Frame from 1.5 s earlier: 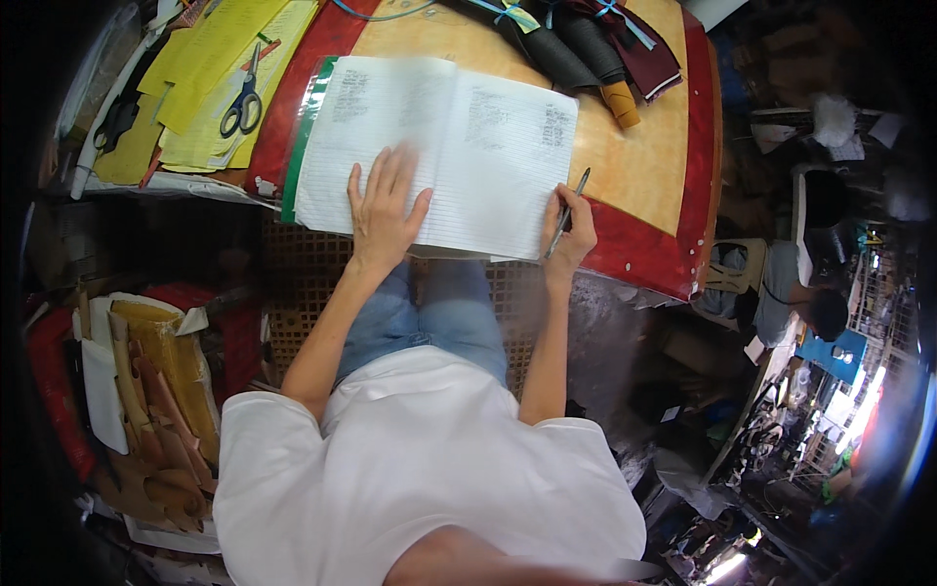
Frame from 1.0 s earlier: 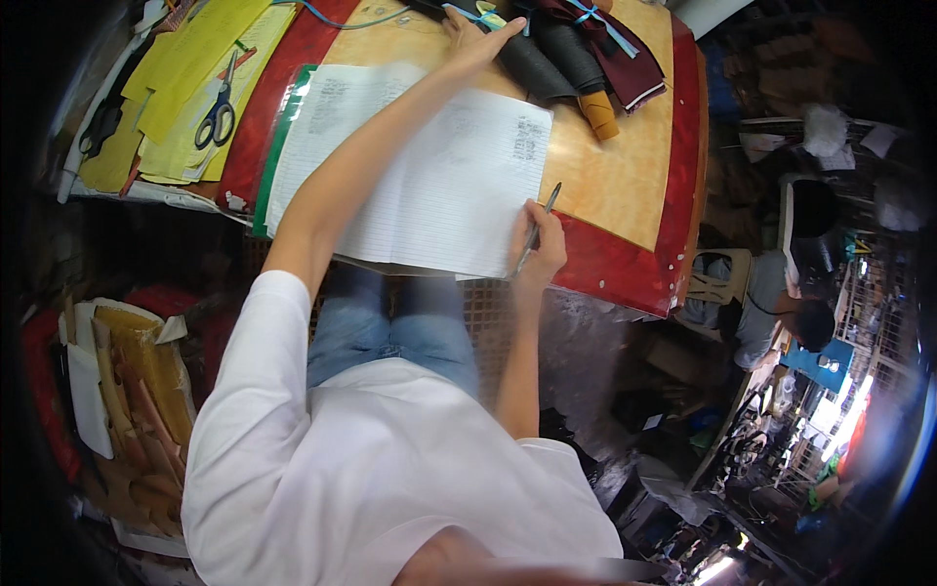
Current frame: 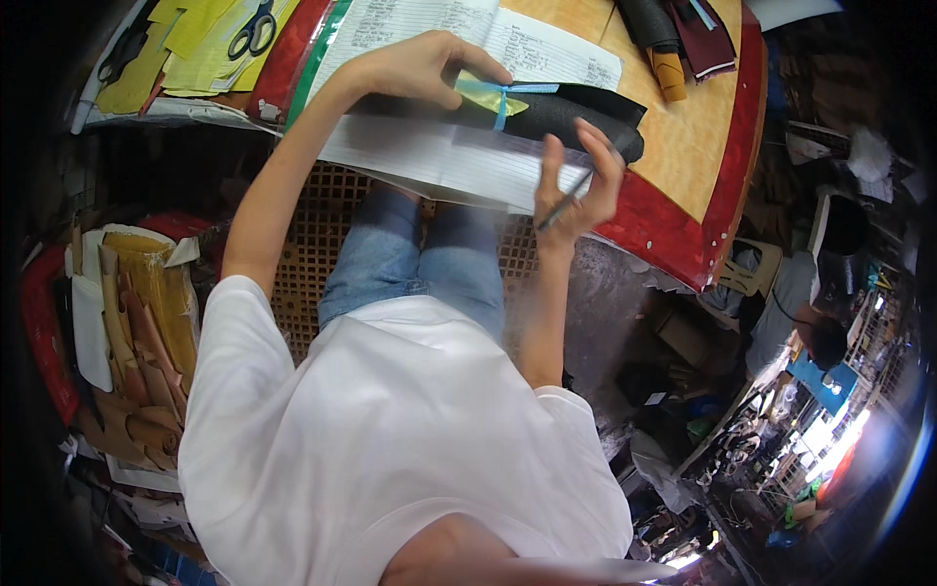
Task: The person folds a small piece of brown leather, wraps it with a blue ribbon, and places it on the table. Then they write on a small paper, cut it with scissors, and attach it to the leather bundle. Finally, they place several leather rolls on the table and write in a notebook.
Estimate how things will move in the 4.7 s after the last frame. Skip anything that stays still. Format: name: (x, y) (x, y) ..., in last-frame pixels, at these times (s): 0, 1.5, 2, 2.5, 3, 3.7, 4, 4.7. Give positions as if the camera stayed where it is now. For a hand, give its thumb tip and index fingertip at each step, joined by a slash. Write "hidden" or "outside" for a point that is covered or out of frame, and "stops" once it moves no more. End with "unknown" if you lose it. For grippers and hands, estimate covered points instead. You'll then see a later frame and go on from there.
ballpoint pen: (567, 199) (558, 136) (587, 171) (591, 186) (595, 182) (595, 183) (584, 180) (580, 180)
long black leather roll with blue ribbon: (501, 113) (495, 111) (494, 106) (563, 0) stops
left hand: (447, 101)/(503, 76) (459, 106)/(465, 83) (443, 126)/(478, 59) outside (481, 99)/(500, 77) (476, 139)/(492, 126) (476, 138)/(492, 126) unknown
right hand: (555, 142)/(583, 135) (533, 118)/(553, 115) (569, 138)/(587, 138) (598, 158)/(609, 137) (599, 157)/(612, 136) (587, 151)/(601, 139) (582, 149)/(596, 138) (580, 149)/(592, 138)

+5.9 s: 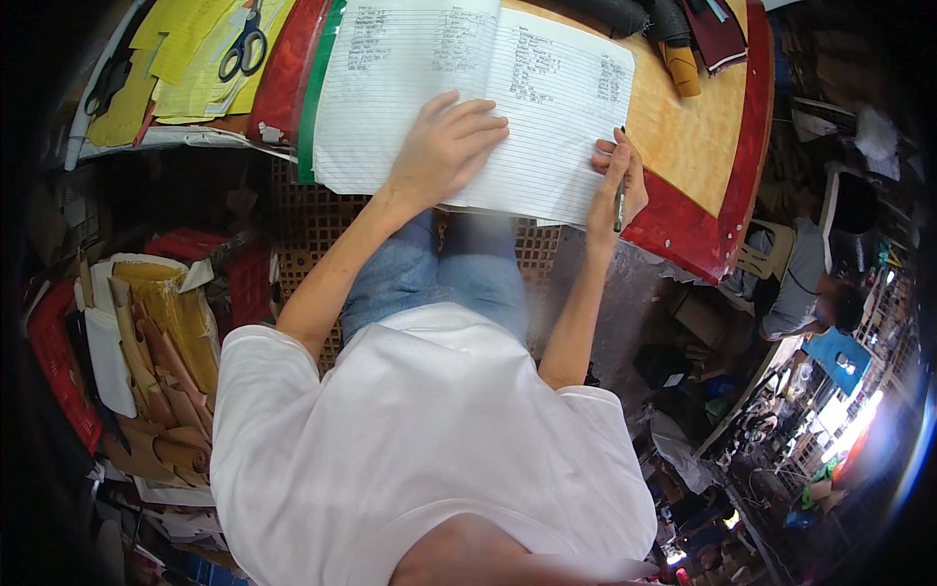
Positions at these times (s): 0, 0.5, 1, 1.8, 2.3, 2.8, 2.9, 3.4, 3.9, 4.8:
ballpoint pen: (621, 182) (607, 184) (604, 184) (602, 183) (603, 182) (600, 183) (599, 182) (603, 183) (704, 98) (696, 7)
maroon leather bundle with blue ribbon: (714, 26) (714, 26) (714, 26) (714, 26) (714, 26) (714, 26) (714, 26) (714, 26) (714, 26) outside
right hand: (621, 150)/(615, 135) (603, 150)/(608, 139) (601, 150)/(605, 141) (600, 152)/(604, 141) (600, 151)/(605, 141) (598, 151)/(603, 142) (597, 153)/(602, 141) (600, 149)/(604, 140) (694, 64)/(717, 57) outside

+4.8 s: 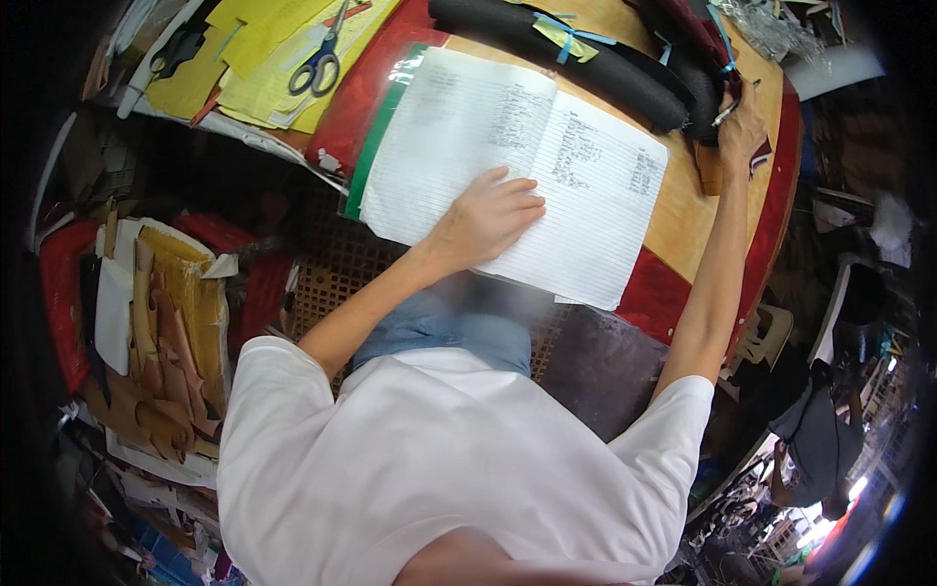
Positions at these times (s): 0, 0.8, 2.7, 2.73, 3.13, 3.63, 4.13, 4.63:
ballpoint pen: (733, 104) (686, 302) (682, 316) (679, 294) (589, 217) (626, 246) (641, 256) (740, 283)
maroon leather bundle with blue ribbon: (725, 73) (712, 268) (714, 267) stops
left hand: (524, 227)/(542, 208) (482, 215)/(485, 177) (523, 226)/(535, 207) (523, 226)/(534, 207) (528, 229)/(540, 210) (528, 231)/(539, 214) (523, 225)/(536, 209) (519, 221)/(533, 206)
right hand: (727, 86)/(738, 77) (687, 282)/(703, 272) (708, 267)/(717, 252) (693, 249)/(699, 231) (577, 177)/(583, 170) (618, 212)/(614, 207) (652, 211)/(678, 213) (732, 240)/(743, 249)

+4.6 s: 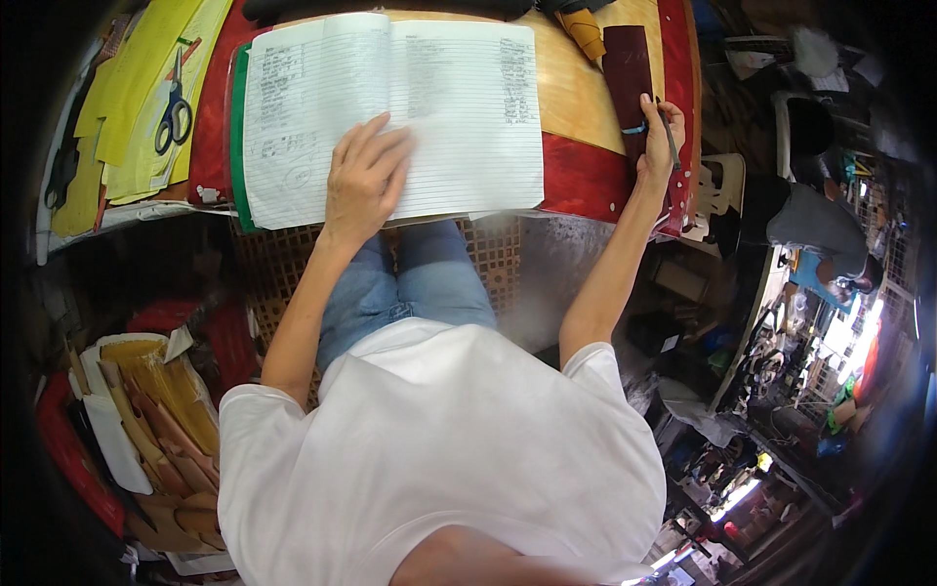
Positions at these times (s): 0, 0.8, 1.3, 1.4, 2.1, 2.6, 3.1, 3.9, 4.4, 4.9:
ballpoint pen: (669, 135) (590, 151) (496, 147) (493, 148) (485, 155) (487, 153) (488, 152) (489, 154) (493, 153) (498, 152)
right hand: (642, 95)/(658, 101) (585, 96)/(588, 83) (467, 123)/(458, 128) (463, 125)/(454, 131) (460, 127)/(451, 133) (460, 126)/(452, 132) (464, 126)/(456, 134) (465, 124)/(456, 132) (468, 123)/(460, 131) (473, 124)/(465, 132)

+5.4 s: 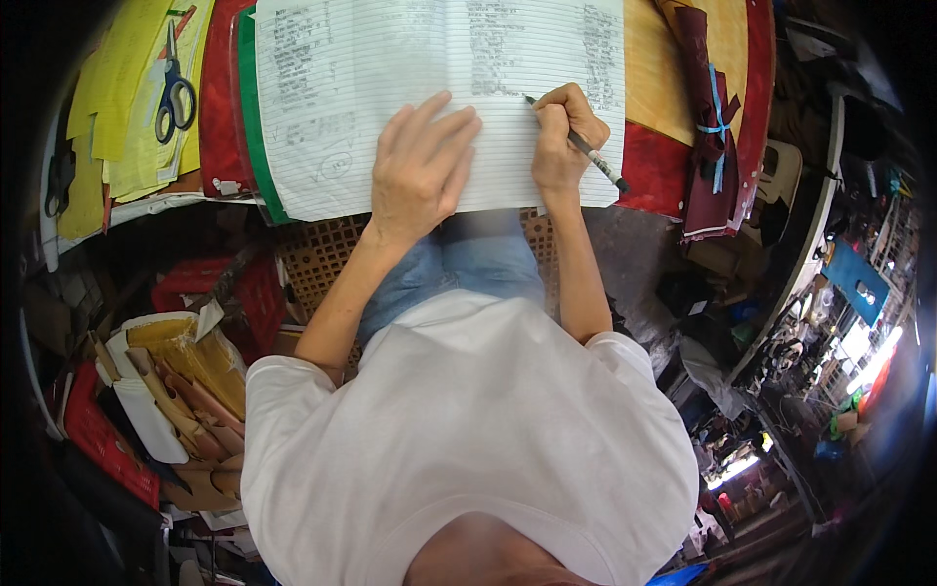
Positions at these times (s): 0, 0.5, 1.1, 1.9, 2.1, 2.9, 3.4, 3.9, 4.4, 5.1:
ballpoint pen: (577, 142) (578, 142) (580, 143) (578, 144) (579, 144) (600, 134) (592, 136) (597, 213) (631, 536) (717, 168)
right hand: (548, 103)/(539, 111) (554, 105)/(541, 112) (557, 105)/(544, 112) (560, 103)/(547, 114) (559, 103)/(546, 111) (568, 99)/(551, 103) (561, 101)/(548, 108) (532, 162)/(544, 145) (619, 489)/(635, 466) (722, 132)/(734, 129)

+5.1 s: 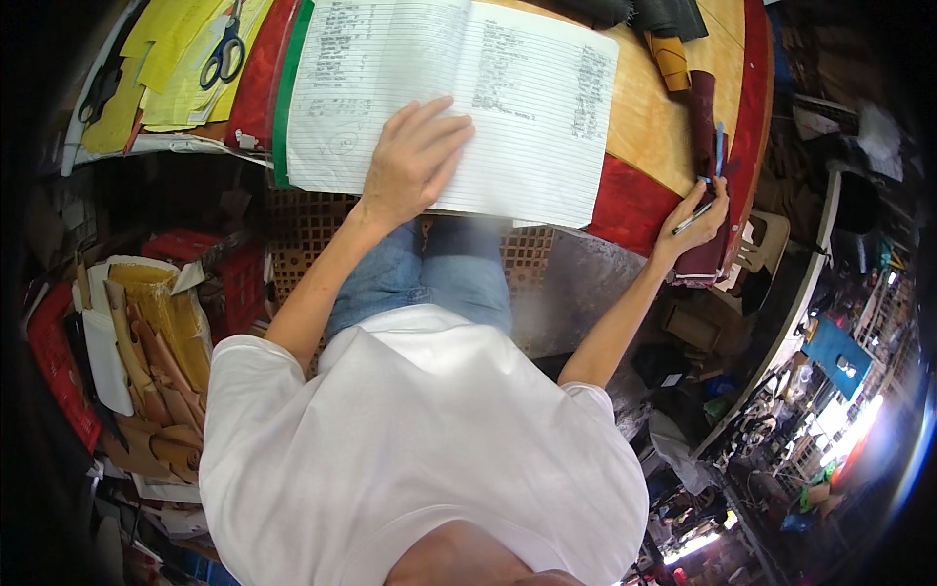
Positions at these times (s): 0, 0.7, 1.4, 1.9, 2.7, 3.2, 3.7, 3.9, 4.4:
ballpoint pen: (697, 215) (697, 163) (715, 70) (704, 92) (697, 82) (695, 82) (684, 82) (693, 76) (692, 145)
maroon leather bundle with blue ribbon: (707, 176) (728, 161) stops
black and tan leather roll: (663, 18) (663, 18) outside outside outside outside (638, 2) (659, 24) (678, 48)
right hand: (705, 180)/(717, 179) (693, 117)/(727, 117) (681, 35)/(691, 33) (685, 55)/(701, 58) (659, 45)/(676, 44) (655, 44)/(675, 41) (645, 50)/(674, 40) (653, 47)/(683, 30) (683, 94)/(695, 82)

